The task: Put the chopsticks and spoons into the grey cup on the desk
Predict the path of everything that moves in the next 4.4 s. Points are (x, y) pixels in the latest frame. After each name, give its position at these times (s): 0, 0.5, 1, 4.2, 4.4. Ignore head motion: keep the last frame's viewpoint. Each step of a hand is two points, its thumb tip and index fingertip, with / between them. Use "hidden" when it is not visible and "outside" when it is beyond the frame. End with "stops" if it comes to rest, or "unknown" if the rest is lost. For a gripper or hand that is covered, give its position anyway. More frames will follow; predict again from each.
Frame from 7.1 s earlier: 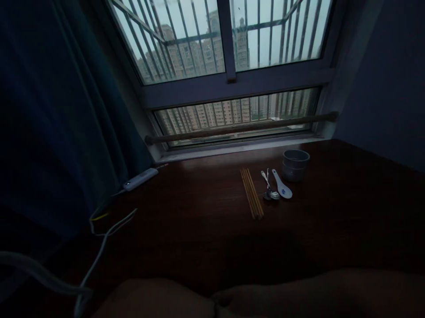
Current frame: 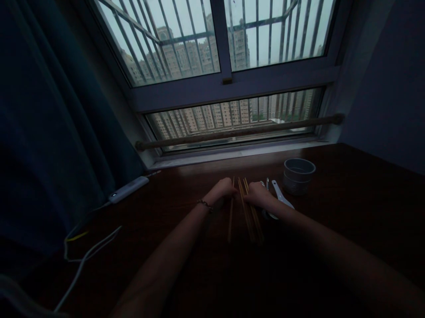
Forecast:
wooden chopsticks bunch: hidden (253, 209) (259, 196) (303, 149) (303, 149)
wooden chopsticks bunch: (231, 210) (235, 208) (241, 208) (301, 149) (301, 149)
wooden chopsticks bunch: (246, 210) (246, 210) (246, 210) (252, 221) (252, 189)
left hand: (235, 194)/(232, 194) (235, 192)/(234, 193) (244, 192)/(239, 189) (289, 142)/(281, 143) (242, 140)/(237, 140)

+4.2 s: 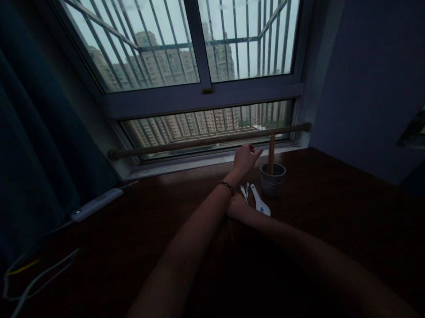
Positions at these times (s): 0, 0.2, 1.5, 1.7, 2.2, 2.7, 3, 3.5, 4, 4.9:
wooden chopsticks bunch: (230, 227) (228, 195) (274, 155) stops
white ceramic spoon: (260, 202) (260, 202) (260, 202) (260, 202) (260, 202) (257, 210) (258, 211) (250, 204) (281, 156) (279, 172)
left hand: (261, 150)/(255, 150) (217, 150)/(213, 149) (233, 202)/(231, 204) (237, 201)/(236, 204) (242, 202)/(243, 205) (240, 197)/(240, 199) (238, 196)/(240, 198) (239, 197)/(240, 198) stops
right hand: (222, 205)/(222, 204) (225, 191)/(232, 191) (272, 165)/(276, 161) (275, 161)/(277, 158) (247, 180)/(248, 182) (251, 193)/(254, 188) (253, 193)/(255, 193) (248, 188)/(250, 180) (286, 147)/(291, 143) (280, 171)/(284, 169)

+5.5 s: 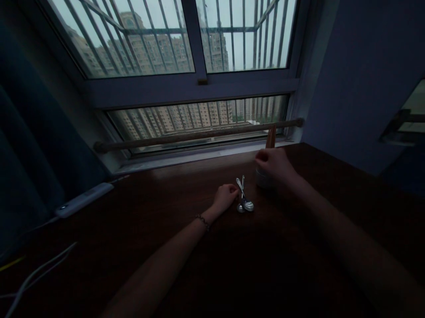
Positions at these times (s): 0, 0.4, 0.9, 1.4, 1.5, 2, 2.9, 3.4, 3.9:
metal spoon: (244, 195) (242, 192) (241, 184) (223, 214) (217, 229) (211, 238) (209, 242) (209, 244) (278, 138)
metal spoon: (242, 195) (242, 195) (242, 195) (238, 189) (237, 184) (246, 146) (256, 154) (266, 157) hidden
left hand: (238, 191)/(239, 193) (238, 191)/(238, 193) (240, 188)/(239, 190) (240, 185)/(237, 186) (238, 175)/(236, 178) (244, 143)/(242, 144) (258, 157)/(256, 158) (269, 162)/(263, 162) unknown
right hand: (257, 162)/(258, 162) (242, 196)/(247, 195) (244, 191)/(246, 190) (233, 228)/(233, 229) (228, 243)/(230, 242) (224, 263)/(227, 258) (226, 267)/(229, 263) (224, 266)/(229, 263) (272, 154)/(273, 161)

